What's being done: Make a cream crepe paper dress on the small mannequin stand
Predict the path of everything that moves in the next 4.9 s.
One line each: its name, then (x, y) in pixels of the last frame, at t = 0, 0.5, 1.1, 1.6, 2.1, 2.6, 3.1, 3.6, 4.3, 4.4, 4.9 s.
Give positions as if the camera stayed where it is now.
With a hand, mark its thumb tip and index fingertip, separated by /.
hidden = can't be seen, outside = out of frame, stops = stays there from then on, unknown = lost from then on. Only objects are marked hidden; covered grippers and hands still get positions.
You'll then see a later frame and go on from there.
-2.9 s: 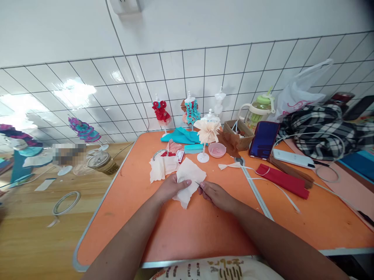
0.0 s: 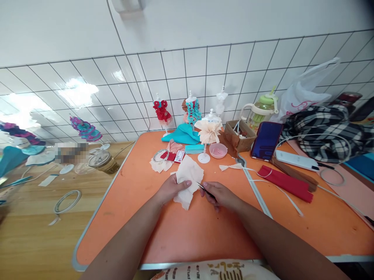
left hand: (192, 182)/(195, 182) (194, 184)/(196, 185) (193, 185)/(194, 180) (190, 179)/(193, 175) (192, 182)/(194, 171) (187, 178)/(181, 158) (190, 181)/(186, 160) (191, 183)/(193, 164) (189, 177)/(195, 180) (190, 177)/(196, 180) (195, 184)/(194, 178)

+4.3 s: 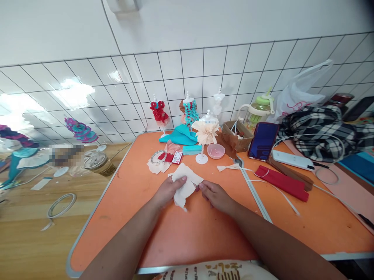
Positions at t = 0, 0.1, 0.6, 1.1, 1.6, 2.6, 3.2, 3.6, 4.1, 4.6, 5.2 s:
cream crepe paper sheet: (186, 185) (186, 186) (190, 183) (191, 184) (186, 187) (187, 199) (189, 200) (188, 197) (191, 202) (193, 199) (192, 196)
black thread snips: (203, 194) (203, 194) (201, 192) (198, 191) (195, 189) (200, 193) (202, 191) (202, 190) hidden hidden hidden
left hand: (187, 178)/(193, 182) (188, 178)/(194, 182) (192, 186)/(192, 179) (195, 188)/(192, 180) (190, 185)/(189, 181) (197, 194)/(189, 163) (199, 195)/(188, 163) (196, 190)/(183, 161) (200, 197)/(189, 164) (192, 186)/(191, 187) (191, 182)/(189, 184)
right hand: (200, 184)/(197, 193) (200, 184)/(197, 193) (198, 183)/(200, 194) (197, 186)/(204, 196) (199, 185)/(198, 196) (200, 186)/(202, 201) (199, 186)/(203, 199) (201, 184)/(204, 198) (197, 188)/(203, 200) (198, 186)/(202, 196) (199, 184)/(204, 196)

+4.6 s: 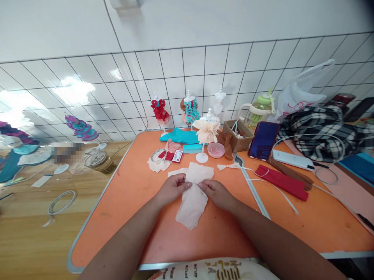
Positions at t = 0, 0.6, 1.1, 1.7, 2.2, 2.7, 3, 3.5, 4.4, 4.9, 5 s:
left hand: (193, 184)/(192, 185) (191, 181)/(190, 182) (193, 182)/(192, 181) (192, 183)/(190, 169) (194, 183)/(190, 165) (193, 183)/(190, 164) (192, 182)/(188, 163) (195, 185)/(190, 163) (195, 181)/(193, 182) stops

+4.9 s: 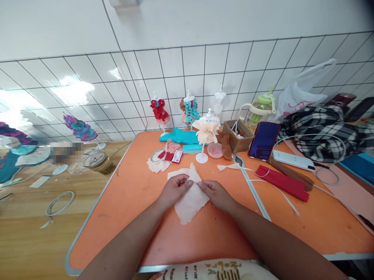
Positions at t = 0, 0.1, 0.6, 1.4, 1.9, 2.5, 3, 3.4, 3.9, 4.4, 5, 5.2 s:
cream crepe paper sheet: (191, 200) (191, 201) (190, 203) (190, 203) (190, 208) (189, 211) (187, 204) (183, 207) (175, 187) (139, 178) (164, 187) (167, 189)
smaller cream crepe paper piece: hidden hidden hidden hidden hidden hidden hidden (203, 170) (196, 179) (172, 184) (176, 181) (159, 180)
black thread snips: hidden hidden hidden hidden hidden hidden hidden (207, 181) (205, 182) (184, 183) (182, 176) (186, 176)
left hand: (194, 182)/(192, 184) (194, 182)/(191, 185) (196, 185)/(191, 189) (196, 185)/(194, 187) (198, 189)/(196, 192) (198, 192)/(196, 196) (196, 184)/(194, 190) (197, 188)/(196, 185) (175, 172)/(173, 164) (138, 162)/(137, 152) (165, 166)/(164, 161) (172, 169)/(170, 164)
right hand: (198, 182)/(201, 194) (198, 183)/(200, 195) (197, 183)/(201, 194) (198, 183)/(202, 193) (197, 186)/(203, 195) (196, 189)/(203, 197) (199, 184)/(202, 191) (200, 183)/(197, 183) (207, 183)/(203, 181) (185, 185)/(184, 185) (185, 181)/(180, 171) (192, 182)/(185, 170)

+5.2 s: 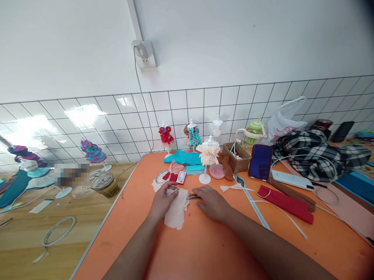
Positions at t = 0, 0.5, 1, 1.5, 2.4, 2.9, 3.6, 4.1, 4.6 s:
cream crepe paper sheet: (176, 209) (193, 222) (198, 237) stops
long white tape strip: (274, 204) (274, 204) (264, 197) (240, 238) (208, 213) (288, 203) (282, 258) (276, 217) (276, 217)
short white tape strip: hidden hidden hidden hidden hidden hidden hidden (208, 233) (217, 200)
left hand: (179, 190)/(177, 184) (193, 198)/(191, 187) (193, 201)/(197, 193) (212, 222)/(212, 205) (198, 206)/(200, 211) (200, 202)/(197, 200) (200, 204)/(192, 191) (214, 247)/(201, 190) (204, 209)/(203, 198)
right hand: (199, 203)/(192, 191) (278, 206)/(278, 205) (272, 202)/(272, 205) (223, 209)/(220, 215) (214, 211)/(212, 214) (255, 198)/(253, 200) (227, 204)/(220, 196) (207, 223)/(198, 219) (219, 199)/(218, 194)

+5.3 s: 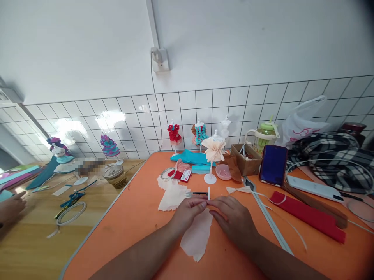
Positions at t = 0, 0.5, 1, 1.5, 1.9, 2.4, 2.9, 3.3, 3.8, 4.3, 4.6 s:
short white tape strip: (209, 195) (213, 198) (210, 199) (208, 199) (209, 200) (209, 206) (212, 207) (212, 202) (209, 202) (211, 207) (213, 209)
left hand: (208, 204)/(212, 205) (213, 211)/(217, 206) (210, 208)/(217, 206) (208, 205)/(211, 207) (205, 207)/(213, 209) (209, 208)/(213, 212) (211, 211)/(214, 213) (212, 209)/(212, 212) (209, 207)/(212, 211) (213, 210)/(211, 217) (212, 210)/(212, 214)
right hand: (215, 210)/(209, 204) (216, 205)/(213, 208) (215, 207)/(210, 206) (212, 207)/(207, 207) (213, 209)/(207, 207) (214, 208)/(211, 210) (213, 205)/(214, 209) (213, 205)/(213, 211) (213, 209)/(209, 208) (212, 209)/(211, 212) (214, 205)/(213, 210)

